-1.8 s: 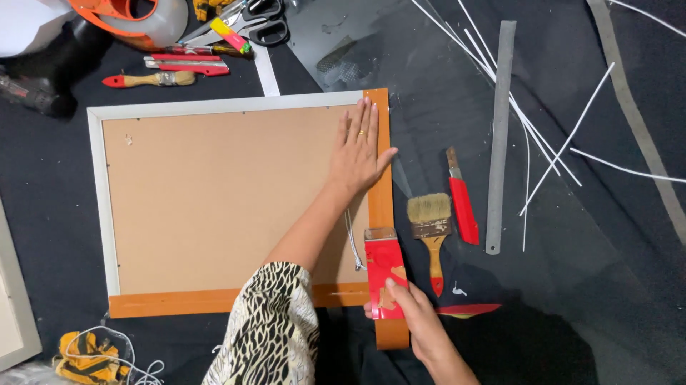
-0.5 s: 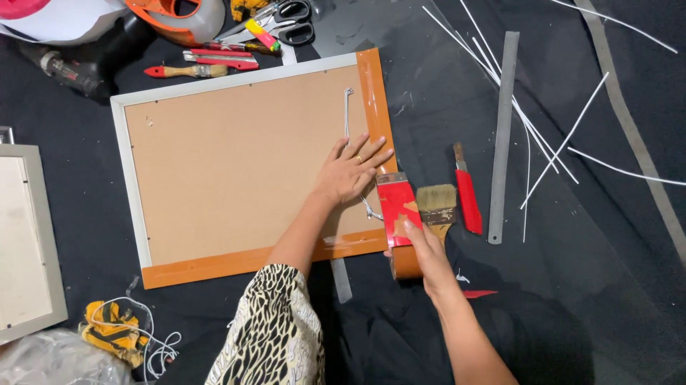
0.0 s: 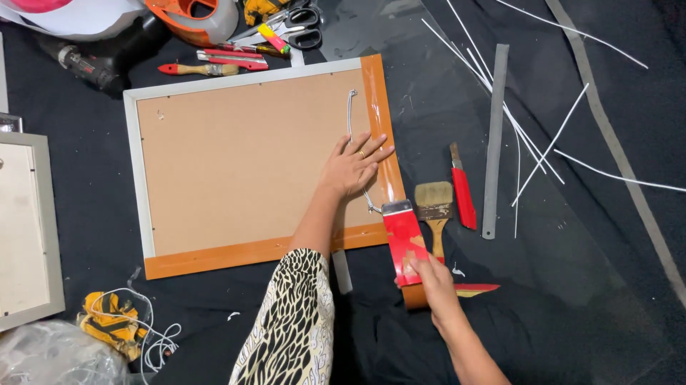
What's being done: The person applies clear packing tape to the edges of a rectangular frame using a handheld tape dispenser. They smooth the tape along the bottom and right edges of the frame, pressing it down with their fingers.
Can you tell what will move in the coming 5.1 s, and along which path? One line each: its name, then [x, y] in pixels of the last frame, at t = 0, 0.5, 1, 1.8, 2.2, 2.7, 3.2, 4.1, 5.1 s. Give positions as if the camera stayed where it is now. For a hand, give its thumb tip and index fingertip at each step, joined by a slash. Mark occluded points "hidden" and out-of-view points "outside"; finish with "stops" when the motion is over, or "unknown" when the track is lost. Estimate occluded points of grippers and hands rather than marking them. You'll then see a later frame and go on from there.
left hand: [375, 163]/[391, 146] [376, 166]/[392, 147] [380, 168]/[393, 148] [384, 169]/[393, 146] [385, 179]/[395, 153] [391, 169]/[397, 144] [385, 172]/[404, 157] [381, 259]/[377, 213] [384, 191]/[397, 172]
right hand: [415, 258]/[402, 265] [418, 266]/[409, 271] [417, 254]/[405, 266] [416, 253]/[404, 266] [402, 251]/[398, 253] [414, 255]/[403, 265] [415, 255]/[404, 263] [402, 254]/[404, 253] [409, 250]/[401, 253]

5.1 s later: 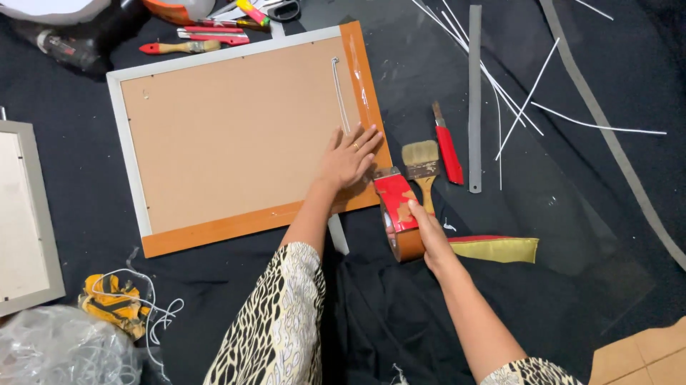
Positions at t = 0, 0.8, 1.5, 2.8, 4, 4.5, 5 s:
red tape dispenser with brown tape roll: [399, 212] [415, 223] stops
white picture frame with brown backing: [252, 140] [261, 128] stops
left hand: [374, 156]/[385, 136] [374, 148]/[390, 135] [377, 153]/[391, 137] [379, 154]/[392, 137] [384, 173]/[385, 167] [386, 195]/[396, 174] [381, 203]/[393, 170]
right hand: [400, 202]/[394, 209] [414, 224]/[408, 225] [407, 220]/[401, 226] [406, 217]/[400, 226] [416, 219]/[409, 232] [409, 219]/[403, 231] [410, 220]/[419, 216]

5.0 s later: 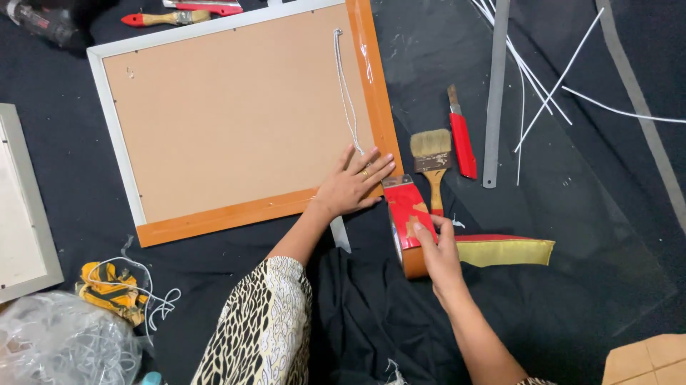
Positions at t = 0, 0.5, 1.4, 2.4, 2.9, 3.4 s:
red tape dispenser with brown tape roll: [411, 225] [416, 230] [424, 239] stops
large red utility knife: [462, 137] [462, 137] [462, 137] [462, 137] [461, 134] [416, 179]
left hand: [381, 198]/[394, 164] [379, 191]/[397, 164] [381, 188]/[413, 173] [417, 209]/[388, 190] [417, 215]/[390, 191] [417, 214]/[393, 191]
right hand: [410, 223]/[420, 217] [421, 229]/[426, 202] [432, 235]/[432, 209] [432, 239]/[430, 215] [457, 149]/[471, 125] [425, 186]/[428, 178]

